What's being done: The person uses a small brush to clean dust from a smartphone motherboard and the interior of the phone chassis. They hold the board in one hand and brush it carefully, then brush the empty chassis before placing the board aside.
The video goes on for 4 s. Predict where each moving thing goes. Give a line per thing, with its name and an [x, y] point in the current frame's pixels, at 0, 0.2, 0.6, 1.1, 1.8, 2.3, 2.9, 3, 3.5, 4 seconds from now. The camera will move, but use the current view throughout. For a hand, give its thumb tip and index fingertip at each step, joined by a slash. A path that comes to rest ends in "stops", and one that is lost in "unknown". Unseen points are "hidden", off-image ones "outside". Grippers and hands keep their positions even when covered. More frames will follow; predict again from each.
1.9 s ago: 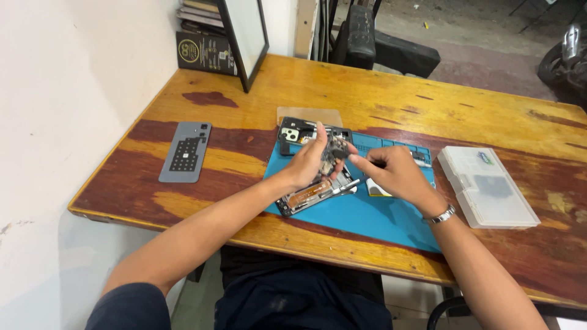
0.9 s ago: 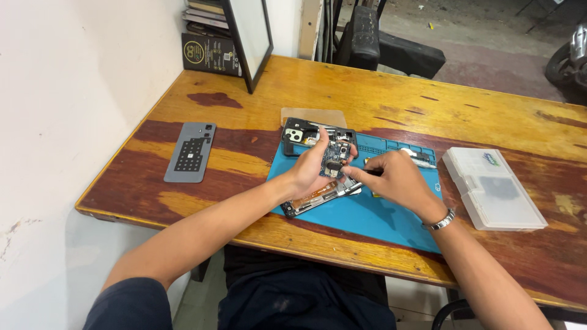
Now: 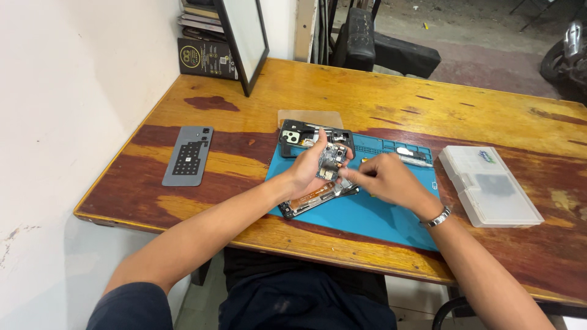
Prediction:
small black brush: [338, 168] [343, 155] [340, 172] [340, 171] [332, 176] [336, 180] [336, 173] [332, 178] [341, 169] [331, 173]
right hand: [342, 174]/[366, 189] [349, 161]/[372, 179] [344, 176]/[371, 192] [346, 174]/[367, 185] [340, 180]/[366, 190] [342, 184]/[361, 187] [340, 179]/[367, 190] [339, 183]/[363, 191] [344, 173]/[363, 186] [338, 177]/[367, 189]

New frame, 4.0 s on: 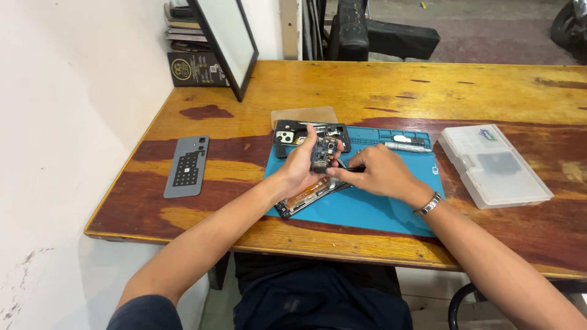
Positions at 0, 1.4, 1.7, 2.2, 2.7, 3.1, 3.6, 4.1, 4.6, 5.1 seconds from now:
small black brush: [327, 170] [337, 157] [338, 152] [339, 149] [337, 145] [336, 149] [341, 140] [325, 161] [325, 159] [328, 153]
right hand: [333, 174]/[364, 182] [342, 162]/[369, 173] [344, 157]/[367, 166] [343, 155]/[364, 164] [342, 148]/[368, 169] [341, 153]/[368, 170] [342, 144]/[361, 163] [329, 165]/[357, 178] [327, 162]/[352, 170] [331, 156]/[354, 167]

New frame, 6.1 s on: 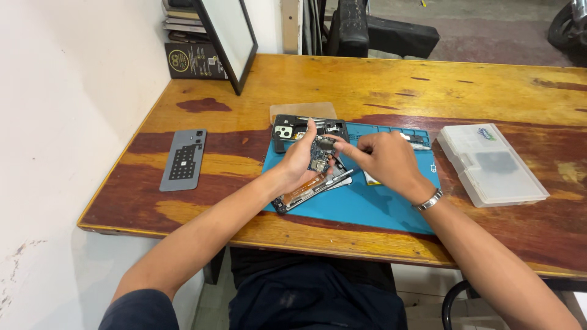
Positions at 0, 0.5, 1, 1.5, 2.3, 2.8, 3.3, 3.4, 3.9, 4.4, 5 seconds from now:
left hand: [309, 120]/[341, 143] [310, 118]/[342, 142] [310, 118]/[337, 143] [310, 117]/[344, 145] [310, 117]/[338, 142] [311, 117]/[339, 143] [311, 117]/[336, 144] [309, 118]/[337, 142] [317, 121]/[347, 157] [316, 119]/[350, 154] [314, 119]/[340, 146]
right hand: [338, 148]/[360, 161] [340, 148]/[363, 162] [341, 150]/[370, 164] [340, 156]/[368, 170] [344, 145]/[369, 167] [345, 149]/[374, 167] [347, 141]/[368, 158] [348, 145]/[375, 159] [348, 139]/[372, 154] [347, 143]/[371, 149] [344, 146]/[375, 148]

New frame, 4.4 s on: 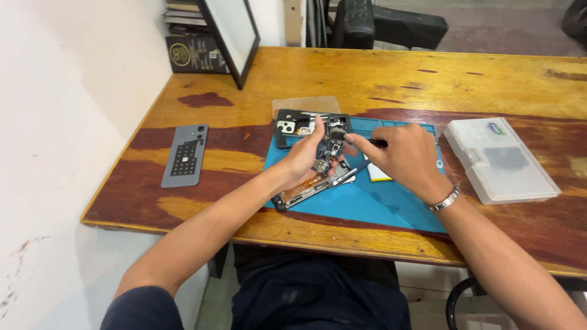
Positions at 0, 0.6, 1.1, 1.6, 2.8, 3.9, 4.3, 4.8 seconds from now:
smartphone motherboard: [328, 155] [327, 153] [324, 153] [322, 149] [317, 135] [322, 143] stops
small black brush: [345, 136] [344, 134] [343, 137] [338, 142] [335, 147] [335, 137] [340, 133] [329, 158]
left hand: [319, 115]/[353, 151] [317, 115]/[343, 143] [314, 113]/[345, 141] [312, 111]/[345, 139] [296, 104]/[339, 111] [309, 108]/[351, 127] stops
right hand: [350, 140]/[375, 146] [347, 143]/[379, 145] [347, 145]/[376, 149] [343, 147]/[370, 152] [342, 150]/[361, 159] [345, 140]/[362, 153] [346, 135]/[362, 153] [336, 158]/[353, 169]

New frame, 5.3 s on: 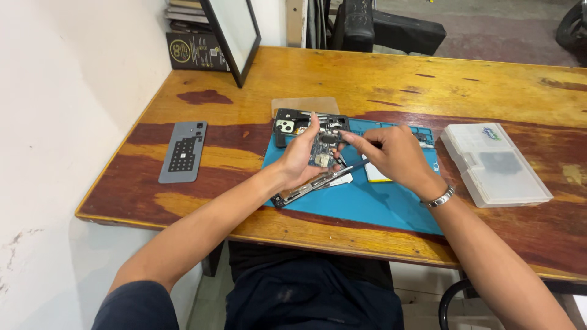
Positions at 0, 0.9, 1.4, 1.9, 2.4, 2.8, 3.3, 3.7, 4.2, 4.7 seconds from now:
smartphone motherboard: [324, 148] [308, 133] [322, 132] [337, 143] [345, 145] [344, 145] [332, 140] [335, 139] [330, 138] [336, 142]
small black brush: [338, 138] [343, 156] [342, 150] [353, 141] [359, 133] [357, 128] [358, 141] [368, 133] [351, 137] [354, 136]
left hand: [312, 112]/[344, 133] [292, 101]/[322, 117] [311, 109]/[334, 122] [336, 144]/[347, 135] [340, 148]/[349, 134] [341, 148]/[340, 130] [340, 145]/[346, 133] [342, 144]/[342, 131] [337, 140]/[340, 129] [336, 138]/[345, 129]
right hand: [348, 140]/[365, 155] [347, 157]/[372, 170] [349, 153]/[370, 167] [360, 144]/[386, 160] [364, 135]/[386, 152] [364, 134]/[370, 132] [351, 146]/[349, 129] [352, 146]/[349, 136] [356, 140]/[365, 156] [359, 136]/[375, 153]

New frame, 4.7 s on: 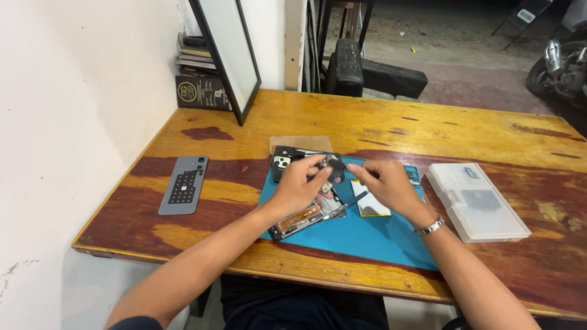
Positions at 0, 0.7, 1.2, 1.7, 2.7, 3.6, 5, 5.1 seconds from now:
smartphone motherboard: [329, 172] [328, 168] [330, 170] [326, 160] [329, 165] [332, 162] [325, 153] [324, 153]
left hand: [330, 169]/[338, 161] [324, 161]/[336, 165] [324, 161]/[337, 165] [319, 154]/[334, 158] [324, 161]/[336, 162] [333, 174]/[340, 161] [324, 158]/[334, 153] [323, 158]/[333, 155]

